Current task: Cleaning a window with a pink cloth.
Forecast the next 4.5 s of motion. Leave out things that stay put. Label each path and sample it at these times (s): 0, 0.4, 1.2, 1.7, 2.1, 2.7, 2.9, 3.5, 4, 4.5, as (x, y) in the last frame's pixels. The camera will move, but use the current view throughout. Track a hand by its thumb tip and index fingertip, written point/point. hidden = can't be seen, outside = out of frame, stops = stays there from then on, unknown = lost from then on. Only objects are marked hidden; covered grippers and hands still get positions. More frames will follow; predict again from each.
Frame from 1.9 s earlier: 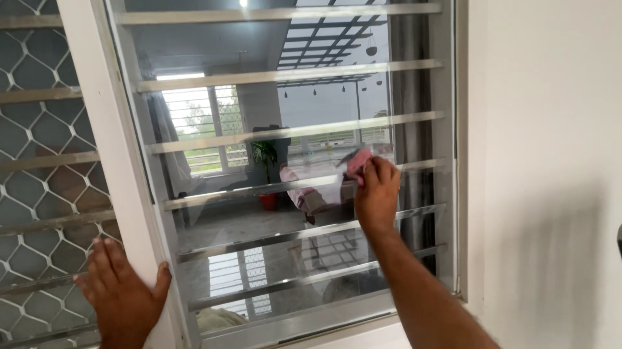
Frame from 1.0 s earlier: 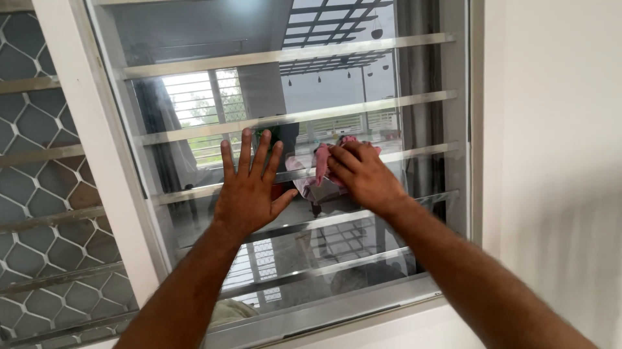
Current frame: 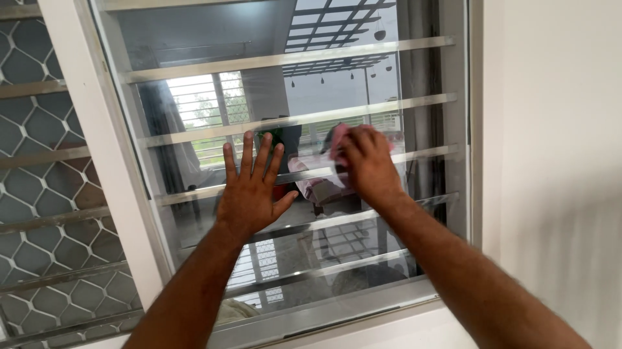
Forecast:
pink cloth: (346, 142) (313, 120) (216, 149) (184, 137) (198, 83) (177, 79) (176, 97) (183, 133) (246, 142) (400, 117)
left hand: (297, 192)/(278, 144) (285, 195)/(281, 149) (203, 209)/(189, 164) (206, 213)/(190, 168) (203, 212)/(188, 166) (200, 214)/(184, 165) (199, 214)/(183, 165) (201, 212)/(186, 165) stops
right hand: (352, 149)/(350, 132) (310, 132)/(311, 115) (225, 169)/(205, 147) (199, 152)/(180, 133) (196, 97)/(189, 78) (176, 99)/(169, 79) (188, 126)/(172, 102) (194, 149)/(179, 128) (261, 151)/(254, 139) (394, 127)/(392, 116)

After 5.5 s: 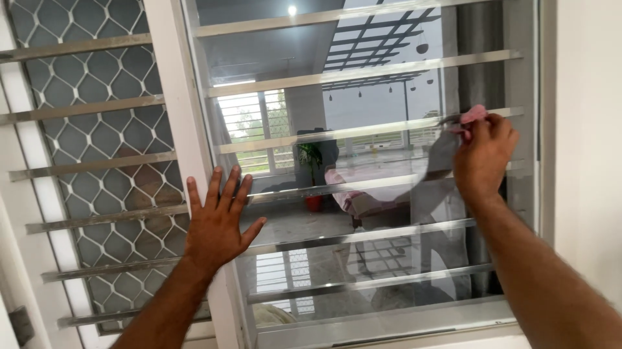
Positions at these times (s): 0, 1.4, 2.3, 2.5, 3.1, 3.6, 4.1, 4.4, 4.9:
pink cloth: (472, 119) (269, 188) (362, 168) (376, 173) (274, 192) (232, 230) (262, 241) (320, 219) (337, 208)
left hand: (263, 221)/(246, 176) (246, 192)/(228, 167) (220, 198)/(186, 167) (203, 202)/(166, 170) (189, 198)/(154, 168) (191, 203)/(158, 171) (199, 203)/(169, 171) (196, 202)/(165, 170) (187, 201)/(156, 167)
right hand: (462, 134)/(463, 123) (265, 208)/(253, 186) (369, 185)/(365, 166) (376, 190)/(376, 172) (275, 208)/(273, 189) (226, 247)/(218, 231) (266, 256)/(257, 243) (326, 233)/(319, 219) (332, 226)/(337, 207)

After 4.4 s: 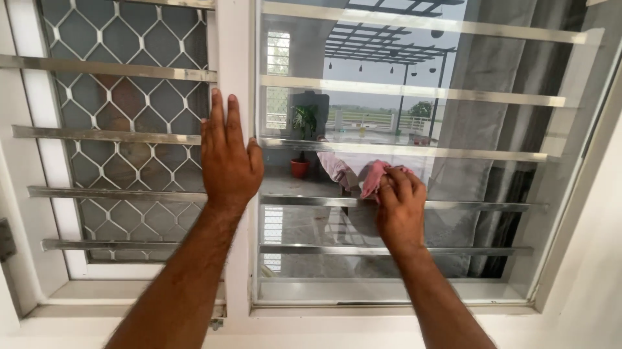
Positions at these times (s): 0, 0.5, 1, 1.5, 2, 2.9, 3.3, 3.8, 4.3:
pink cloth: (376, 178) (396, 169) (301, 187) (344, 177) (334, 185) (336, 171) (278, 170) (278, 186) (273, 205)
left hand: (252, 140)/(230, 96) (243, 137)/(222, 92) (246, 136)/(225, 90) (246, 137)/(226, 90) (247, 137)/(227, 90) (247, 148)/(225, 103) (248, 149)/(227, 106) stops
right hand: (379, 193)/(377, 177) (386, 187)/(398, 168) (307, 203)/(305, 184) (345, 195)/(345, 176) (336, 203)/(328, 183) (335, 193)/(334, 169) (281, 195)/(272, 172) (282, 205)/(271, 183) (277, 223)/(270, 200)

